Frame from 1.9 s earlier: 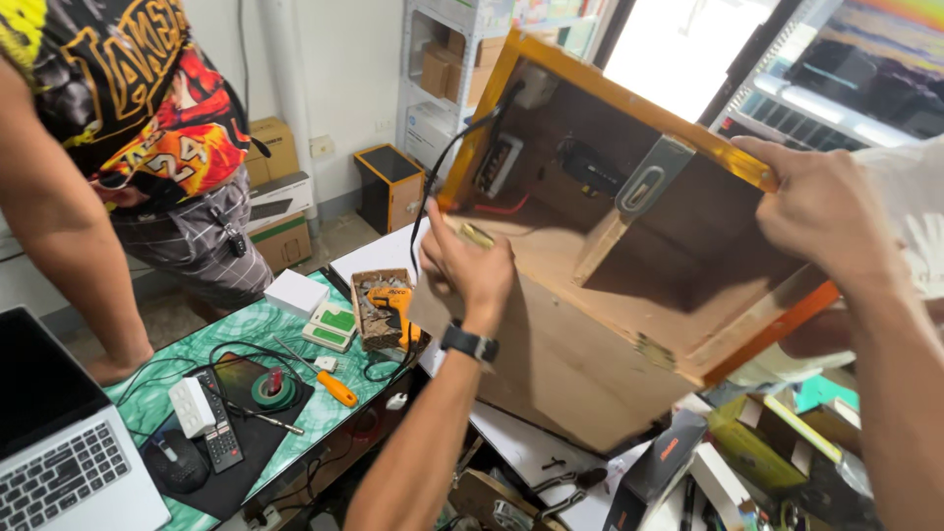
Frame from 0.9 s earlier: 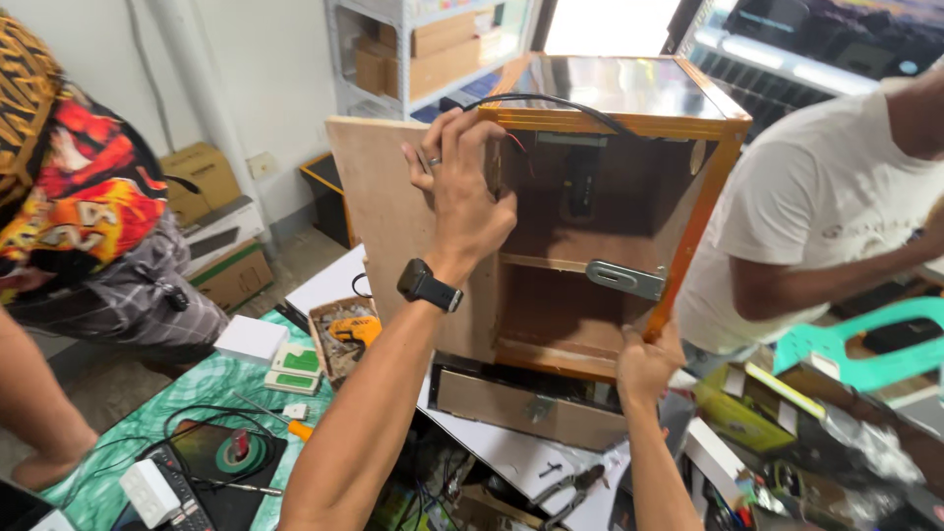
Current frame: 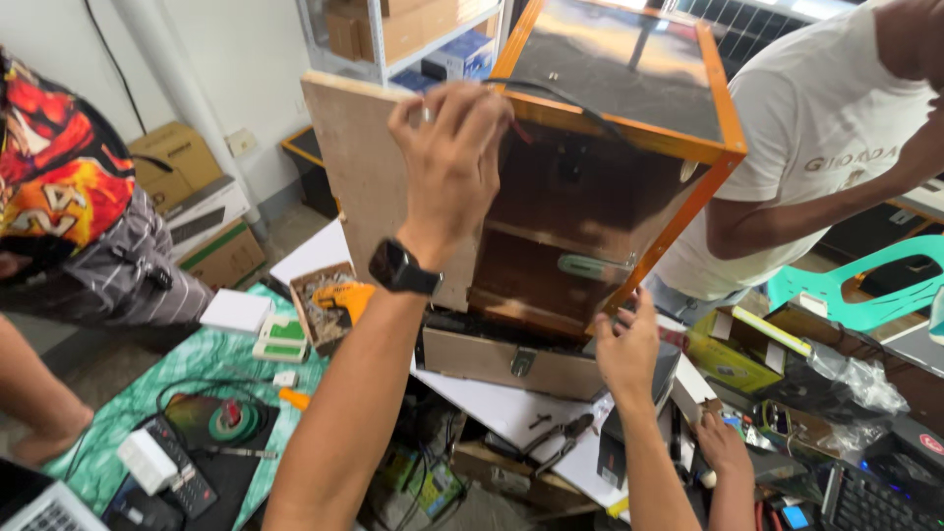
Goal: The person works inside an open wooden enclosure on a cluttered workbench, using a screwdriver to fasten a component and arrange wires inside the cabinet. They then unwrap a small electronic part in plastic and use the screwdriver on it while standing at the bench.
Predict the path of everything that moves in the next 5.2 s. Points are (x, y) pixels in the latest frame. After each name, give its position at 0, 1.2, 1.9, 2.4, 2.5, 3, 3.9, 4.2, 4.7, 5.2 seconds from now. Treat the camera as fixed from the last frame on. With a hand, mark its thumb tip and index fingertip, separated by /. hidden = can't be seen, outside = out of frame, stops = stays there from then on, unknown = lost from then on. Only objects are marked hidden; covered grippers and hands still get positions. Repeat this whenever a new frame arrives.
wooden cabinet with orange trim: (575, 192) (560, 212) stops
red wire with white connector: (519, 130) (563, 270) (546, 275) (541, 282) (546, 285) (546, 293) (567, 291) (567, 291) (567, 291) hidden
left hand: (502, 116)/(507, 107) (523, 348)/(528, 318) (495, 340)/(500, 333) (493, 350)/(501, 334) (496, 349)/(502, 337) (510, 363)/(512, 352) (532, 407)/(536, 381) (562, 487)/(572, 482) outside outside
right hand: (600, 314)/(635, 284) (541, 327)/(535, 304) (517, 332)/(518, 321) (512, 342)/(510, 326) (514, 341)/(514, 331) (523, 354)/(523, 349) (574, 447)/(575, 434) (599, 506)/(598, 494) outside outside

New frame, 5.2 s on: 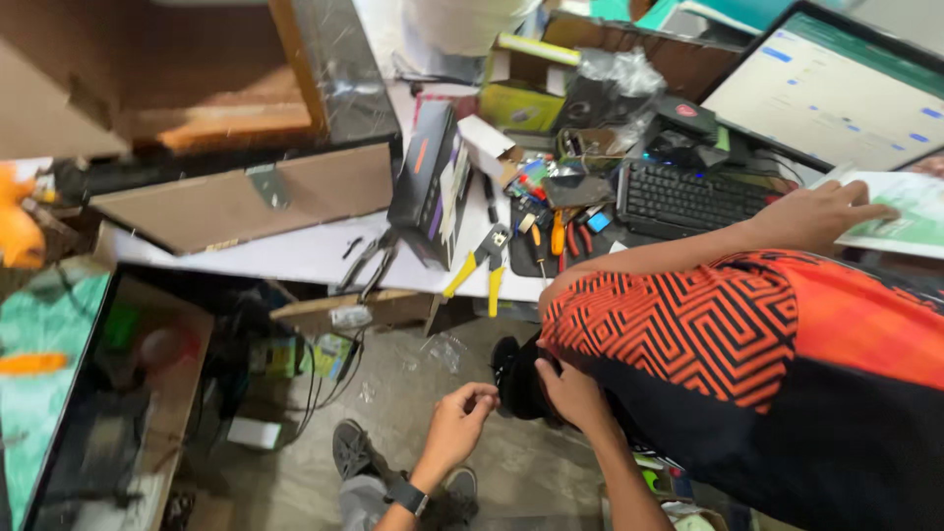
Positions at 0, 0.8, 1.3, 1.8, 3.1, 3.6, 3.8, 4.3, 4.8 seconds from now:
translucent plastic bin lid with colorful sticker: hidden hidden hidden hidden (526, 310) (536, 295) (538, 295) (550, 266) (552, 256)
left hand: (486, 400)/(493, 397) (511, 372)/(516, 366) (536, 241)/(535, 233) (544, 300)/(546, 299) (494, 359)/(502, 356) (491, 302)/(495, 302) (490, 304)/(496, 302) (491, 284)/(499, 260) (489, 278)/(502, 253)
right hand: (540, 363)/(544, 345) (535, 355)/(542, 335) (540, 267)/(544, 248) (563, 317)/(562, 311) (516, 365)/(516, 355) (518, 328)/(517, 319) (528, 326)/(529, 317) (557, 349)/(561, 330) (553, 345)/(552, 329)

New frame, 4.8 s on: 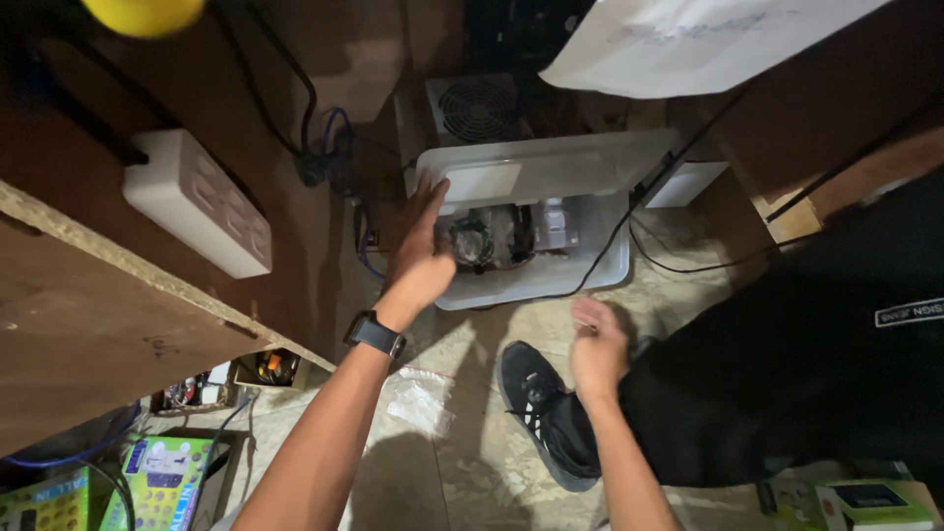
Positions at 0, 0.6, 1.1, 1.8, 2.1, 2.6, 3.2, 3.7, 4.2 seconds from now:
translucent plastic bin lid with colorful sticker: (538, 170) (525, 149) (525, 149) (525, 149) (528, 147) (532, 222) (538, 220) (538, 220) hidden
small clear plastic bag of electronic parts: hidden hidden hidden hidden (573, 233) (596, 269) (600, 366) hidden hidden
left hand: (438, 237)/(446, 182) (497, 287)/(500, 239) (509, 325)/(510, 285) (491, 291)/(491, 255) (434, 192)/(391, 143) (452, 261)/(458, 233) (587, 340)/(600, 286) unknown
right hand: (585, 328)/(576, 301) (543, 259)/(550, 249) (539, 257)/(545, 239) (539, 266)/(537, 243) (575, 255)/(599, 224) (586, 296)/(608, 248) (609, 395)/(606, 301) unknown

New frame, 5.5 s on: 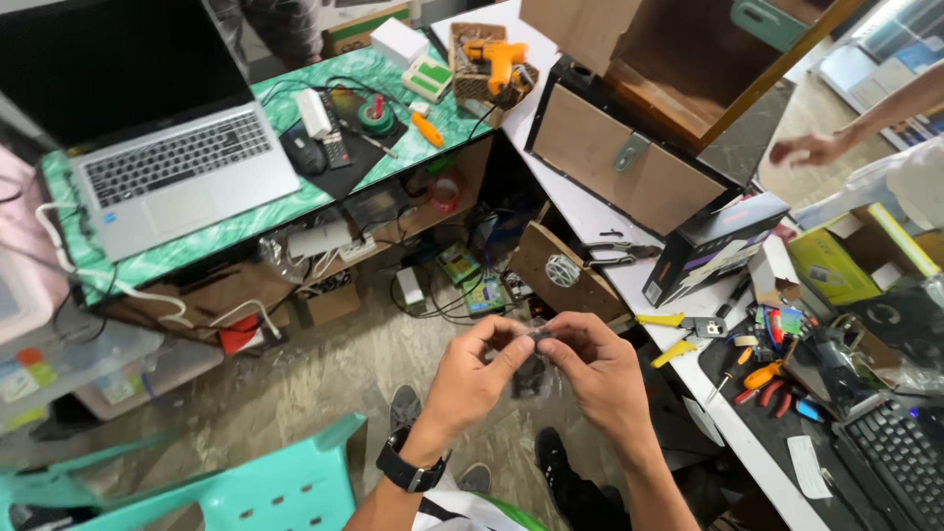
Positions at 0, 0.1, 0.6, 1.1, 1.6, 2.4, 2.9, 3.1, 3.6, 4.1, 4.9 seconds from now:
small clear plastic bag of electronic parts: (531, 369) (529, 348) (479, 267) (456, 222) (472, 213) (467, 213) (482, 206) (473, 196) (458, 187) (455, 216) (447, 206)
left hand: (520, 337)/(528, 334) (513, 323)/(525, 319) (483, 230)/(509, 229) (462, 185)/(478, 205) (478, 177)/(488, 198) (465, 163)/(478, 187) (474, 170)/(489, 176) (469, 163)/(482, 175) (454, 152)/(481, 174) (456, 173)/(476, 196) (457, 159)/(451, 171)
right hand: (547, 345)/(550, 327) (549, 335)/(550, 315) (503, 256)/(499, 239) (488, 218)/(484, 213) (494, 214)/(488, 209) (493, 215)/(495, 218) (478, 214)/(485, 197) (467, 199)/(469, 188) (470, 202)/(474, 197) (463, 223)/(471, 231) (445, 222)/(446, 227)

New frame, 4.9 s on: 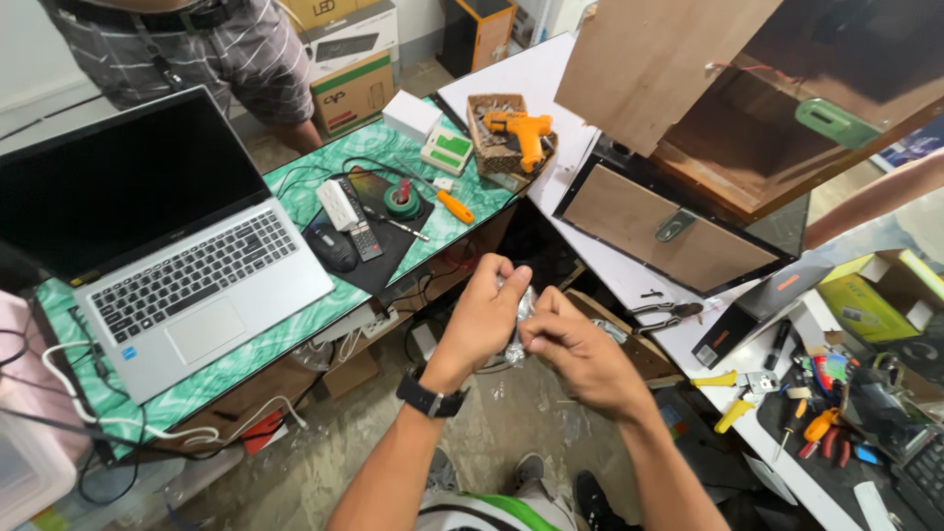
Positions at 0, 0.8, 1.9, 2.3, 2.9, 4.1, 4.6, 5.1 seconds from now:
small clear plastic bag of electronic parts: (521, 322) (526, 284) (519, 283) (529, 292) (521, 296) (556, 297) stops
left hand: (522, 269)/(512, 276) (514, 247)/(497, 241) (506, 244)/(496, 239) (511, 256)/(501, 249) (506, 247)/(500, 247) (548, 346)/(543, 317) (535, 344)/(540, 333) (535, 343)/(525, 332)
right hand: (528, 346)/(529, 350) (524, 333)/(518, 314) (516, 327)/(507, 330) (512, 352)/(512, 332) (536, 320)/(537, 333) (568, 310)/(567, 312) (564, 309)/(560, 320) (567, 314)/(559, 316)

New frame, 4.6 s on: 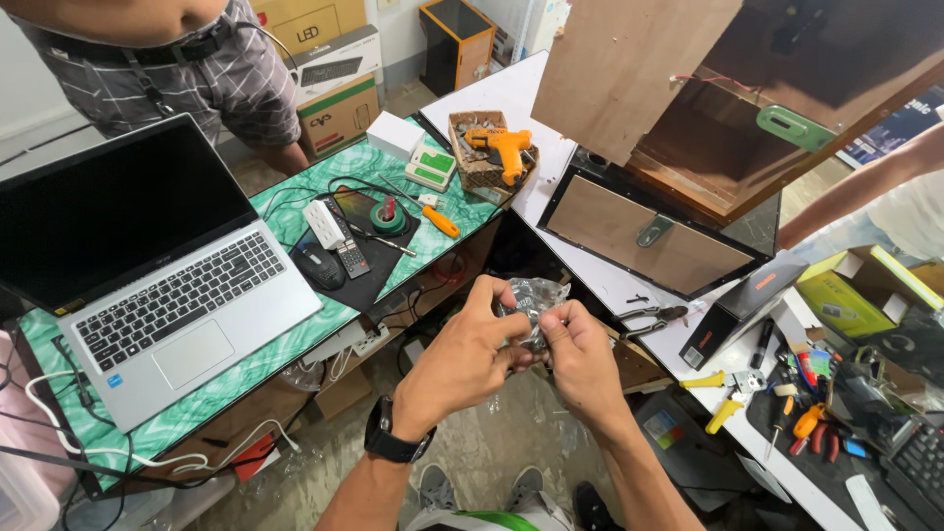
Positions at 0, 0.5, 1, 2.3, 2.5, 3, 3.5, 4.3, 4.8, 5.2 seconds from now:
small clear plastic bag of electronic parts: (533, 310) (533, 306) (523, 307) (495, 304) (495, 307) (521, 310) (570, 334) (669, 370) (674, 375) (669, 364)
left hand: (516, 352)/(520, 341) (517, 352)/(506, 341) (500, 306)/(507, 268) (479, 267)/(480, 267) (481, 285)/(482, 268) (513, 309)/(514, 275) (547, 306)/(560, 289) (659, 336)/(656, 334) (655, 339)/(649, 339) (663, 342)/(654, 336)
right hand: (545, 317)/(542, 328) (548, 321)/(540, 324) (516, 348)/(519, 351) (492, 379)/(503, 339) (516, 340)/(524, 317) (532, 344)/(523, 332) (573, 343)/(581, 322) (665, 372)/(675, 356) (682, 380)/(695, 368) (676, 367)/(684, 352)

